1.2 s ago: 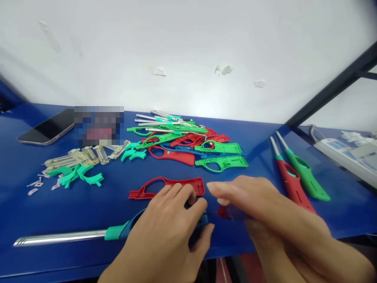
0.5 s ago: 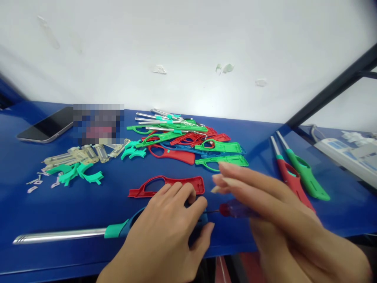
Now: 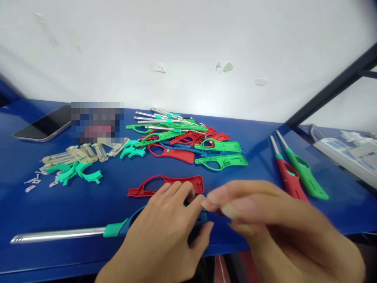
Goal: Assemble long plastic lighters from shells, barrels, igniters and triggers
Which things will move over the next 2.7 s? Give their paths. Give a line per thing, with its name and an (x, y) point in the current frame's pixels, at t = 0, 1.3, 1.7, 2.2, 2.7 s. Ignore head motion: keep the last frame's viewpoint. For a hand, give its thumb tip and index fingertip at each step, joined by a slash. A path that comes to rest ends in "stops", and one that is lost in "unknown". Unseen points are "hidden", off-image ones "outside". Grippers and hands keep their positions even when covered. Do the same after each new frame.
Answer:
screwdriver with clear purple handle: (221, 211) (227, 207) (229, 205) (231, 210) (229, 209)
right hand: (224, 200)/(221, 211) (227, 211)/(228, 188) (220, 198)/(226, 191) (236, 199)/(221, 184) (254, 217)/(221, 188)

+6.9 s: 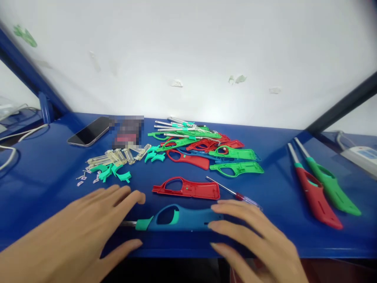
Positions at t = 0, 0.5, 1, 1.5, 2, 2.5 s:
blue long lighter: (154, 222) (162, 232) (167, 226) (171, 227) (176, 222) (173, 220)
left hand: (133, 233)/(141, 202) (141, 236)/(159, 223) (134, 220)/(155, 230) (142, 223)/(163, 231) (175, 223)/(175, 225) (173, 224)/(175, 215)
right hand: (222, 237)/(214, 229) (189, 253)/(180, 228) (188, 236)/(183, 227) (192, 237)/(188, 230) (197, 231)/(189, 221) (192, 230)/(186, 222)

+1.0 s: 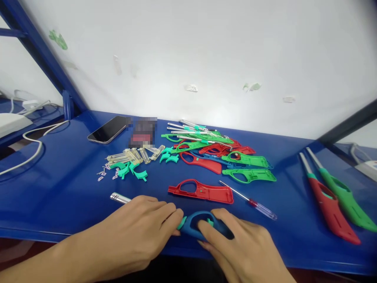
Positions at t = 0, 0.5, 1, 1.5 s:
blue long lighter: (186, 225) (191, 226) (195, 222) (192, 220)
left hand: (155, 217)/(173, 228) (167, 220)/(182, 230) (198, 222)/(192, 225) (194, 223)/(192, 215)
right hand: (208, 236)/(199, 228) (212, 237)/(204, 231) (215, 232)/(204, 222) (210, 231)/(202, 222)

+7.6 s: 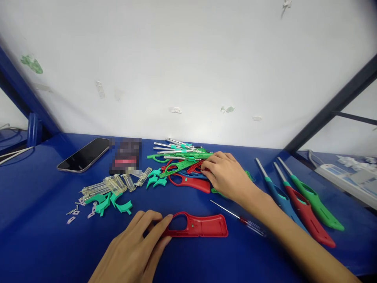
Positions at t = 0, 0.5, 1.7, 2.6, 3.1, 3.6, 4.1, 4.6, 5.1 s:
red lighter shell half: (194, 226) (185, 211) (185, 206) stops
red lighter shell half: (199, 167) (205, 161) (221, 149) (223, 156) (193, 244) (203, 242) (195, 228) (192, 227) (191, 227)
metal barrel with teal collar and wires: hidden hidden (174, 170) (174, 170) (174, 170) (174, 170) (174, 170) (175, 170) (184, 154)
left hand: (164, 232)/(174, 217) (156, 224)/(163, 199) (158, 226)/(168, 205) (157, 227)/(167, 205) (154, 224)/(162, 210) (153, 234)/(167, 231) (160, 237)/(176, 238) (156, 237)/(171, 241) (153, 236)/(170, 235)
right hand: (201, 173)/(202, 165) (204, 160)/(205, 162) (226, 143)/(220, 140) (219, 140)/(219, 137) (214, 245)/(191, 234) (205, 249)/(187, 239) (229, 232)/(204, 225) (190, 169)/(189, 162) (206, 150)/(204, 150)

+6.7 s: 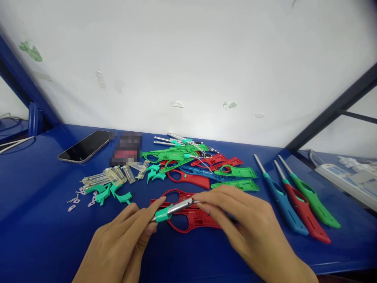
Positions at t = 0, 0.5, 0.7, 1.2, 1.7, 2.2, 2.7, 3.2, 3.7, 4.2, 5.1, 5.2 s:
red lighter shell half: (194, 219) (194, 219) (194, 219) (194, 219) (194, 219) (176, 229) (175, 234) (170, 231) (168, 227) (172, 231) (179, 228) (179, 228)
metal barrel with teal collar and wires: (161, 215) (158, 217) (154, 220) (138, 217) (138, 217) (139, 229) (133, 244) (128, 238) (132, 230) (129, 238) (125, 237) (124, 234)
left hand: (151, 225)/(167, 199) (146, 231)/(164, 207) (160, 224)/(159, 214) (138, 219)/(149, 209) (142, 219)/(146, 210) (133, 235)/(149, 227) (133, 249)/(151, 225) (133, 247)/(157, 229) (133, 239)/(157, 227) (134, 246)/(158, 230) (138, 240)/(159, 232) (132, 237)/(159, 226)
right hand: (204, 206)/(194, 203) (203, 211)/(188, 207) (201, 214)/(187, 211) (193, 213)/(174, 212) (188, 220)/(170, 216) (189, 225)/(178, 225) (187, 229)/(172, 231) (183, 229)/(173, 231) (179, 231)/(171, 234) (180, 228)/(168, 230) (185, 251)/(183, 223) (192, 250)/(188, 223)

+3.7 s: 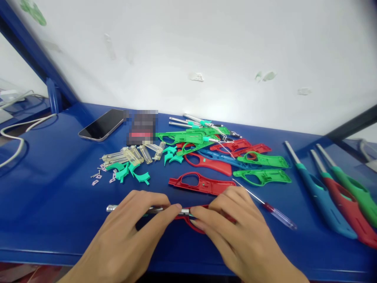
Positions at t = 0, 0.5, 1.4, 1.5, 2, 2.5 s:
red lighter shell half: (199, 219) (200, 221) (206, 217) (207, 217) (212, 219) (214, 217)
metal barrel with teal collar and wires: (152, 209) (148, 216) (145, 214) (144, 211) (145, 206) (145, 207)
left hand: (153, 216)/(177, 208) (154, 223)/(177, 211) (158, 217)/(178, 213) (151, 214)/(178, 208) (160, 210)/(177, 209) (160, 212)/(175, 209)
right hand: (203, 218)/(192, 218) (201, 213)/(188, 213) (208, 236)/(204, 208) (215, 237)/(209, 209) (211, 254)/(210, 218) (225, 231)/(214, 220)

